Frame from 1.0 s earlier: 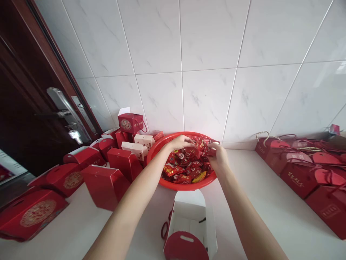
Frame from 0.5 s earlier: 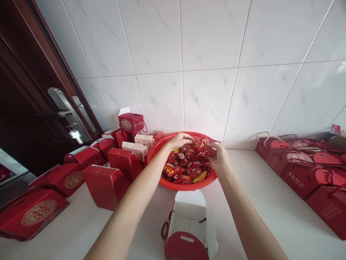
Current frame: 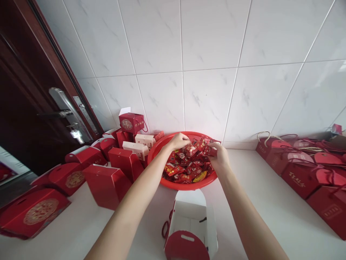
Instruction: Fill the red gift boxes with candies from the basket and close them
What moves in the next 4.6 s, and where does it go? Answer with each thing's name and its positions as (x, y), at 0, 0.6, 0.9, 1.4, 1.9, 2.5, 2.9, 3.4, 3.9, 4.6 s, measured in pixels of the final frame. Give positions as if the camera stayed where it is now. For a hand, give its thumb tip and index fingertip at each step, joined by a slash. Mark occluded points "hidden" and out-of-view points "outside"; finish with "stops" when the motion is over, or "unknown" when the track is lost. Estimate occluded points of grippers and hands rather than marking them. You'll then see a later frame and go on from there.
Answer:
red and white wrapped candy: hidden hidden hidden hidden hidden hidden hidden hidden (175, 158) (183, 148)
left hand: (188, 143)/(190, 146) (184, 167)/(188, 163) (187, 151)/(195, 149) (197, 137)/(197, 133) (202, 141)/(200, 139) (175, 157)/(178, 157) (173, 171)/(177, 163) (174, 172)/(172, 170) (175, 168)/(180, 160) (187, 149)/(187, 142)

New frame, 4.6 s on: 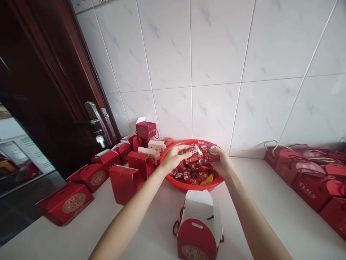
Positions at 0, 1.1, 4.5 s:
red gift box with gold emblem and cord handles: (199, 227) (199, 227) (198, 235)
bunch of red wrapped candies: (212, 154) (217, 150) (193, 221)
red and white wrapped candy: (192, 153) (193, 175) hidden
left hand: (195, 154)/(195, 148) (196, 178)/(200, 170) (181, 244)/(177, 222)
right hand: (209, 150)/(213, 150) (213, 149)/(217, 146) (197, 220)/(187, 214)

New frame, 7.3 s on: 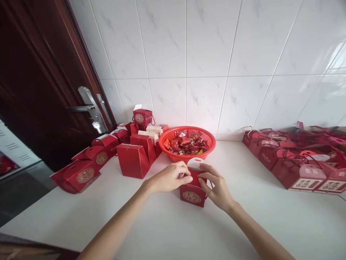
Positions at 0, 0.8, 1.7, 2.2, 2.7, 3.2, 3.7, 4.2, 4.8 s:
red gift box with gold emblem and cord handles: (194, 187) (203, 183) (200, 182) (200, 181) (197, 181) (201, 178) (202, 181) (203, 180) (207, 179)
left hand: (194, 179)/(192, 180) (202, 176)/(201, 168) (196, 172)/(196, 164) (189, 166)/(189, 164) (195, 159)/(198, 151) (196, 162)/(198, 144) (202, 180)/(196, 168) (203, 178)/(197, 168) (204, 178)/(203, 166)
right hand: (201, 178)/(196, 179) (210, 169)/(210, 167) (201, 174)/(201, 176) (202, 175)/(201, 176) (195, 157)/(204, 164) (193, 160)/(200, 157) (198, 161)/(202, 162) (196, 161)/(205, 161) (208, 158)/(206, 158)

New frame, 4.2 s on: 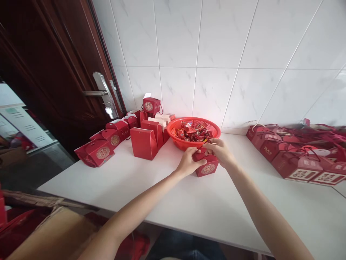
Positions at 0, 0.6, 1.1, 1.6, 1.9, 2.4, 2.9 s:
red gift box with gold emblem and cord handles: (206, 162) (210, 163) (213, 165) (218, 160) (218, 162) (210, 169) (211, 170)
left hand: (206, 161)/(201, 153) (207, 161)/(206, 151) (212, 162)/(210, 159) (215, 160)/(208, 143) (213, 160)/(208, 143) (212, 156)/(216, 150) (211, 158)/(215, 156)
right hand: (202, 144)/(210, 146) (212, 143)/(211, 144) (214, 145)/(209, 144) (224, 138)/(222, 139) (226, 142)/(223, 143) (219, 148)/(218, 149) (214, 149)/(216, 151)

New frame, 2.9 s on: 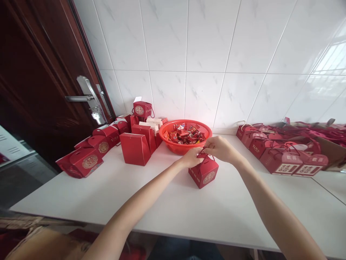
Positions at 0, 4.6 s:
red gift box with gold emblem and cord handles: (81, 162) (55, 138)
left hand: (203, 160)/(207, 158) (43, 116)/(38, 115)
right hand: (205, 151)/(207, 153) (165, 250)/(172, 250)

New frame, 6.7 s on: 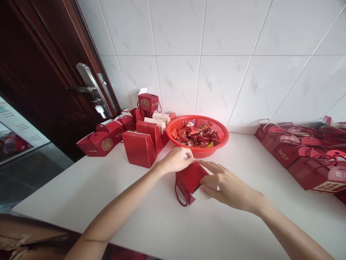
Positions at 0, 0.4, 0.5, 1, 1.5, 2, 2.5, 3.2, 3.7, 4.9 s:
red gift box with gold emblem and cord handles: (190, 183) (191, 178) (196, 177) (197, 178) (201, 174) stops
red and yellow candy packet: hidden hidden hidden hidden hidden hidden hidden (201, 122) (209, 120) (210, 126)
left hand: (194, 160)/(192, 163) (193, 165)/(195, 154) (189, 173)/(196, 153) (181, 190)/(194, 153) (187, 184)/(198, 154) (184, 131)/(187, 130) (184, 139)/(181, 134) (195, 128)/(195, 129) (185, 126)/(192, 125) (194, 132)/(192, 129)
right hand: (205, 186)/(208, 198) (207, 184)/(197, 164) (208, 183)/(198, 159) (211, 187)/(206, 160) (215, 175)/(211, 160) (214, 121)/(213, 125) (202, 130)/(203, 130) (202, 122)/(204, 123) (207, 124)/(212, 122) (208, 126)/(207, 125)

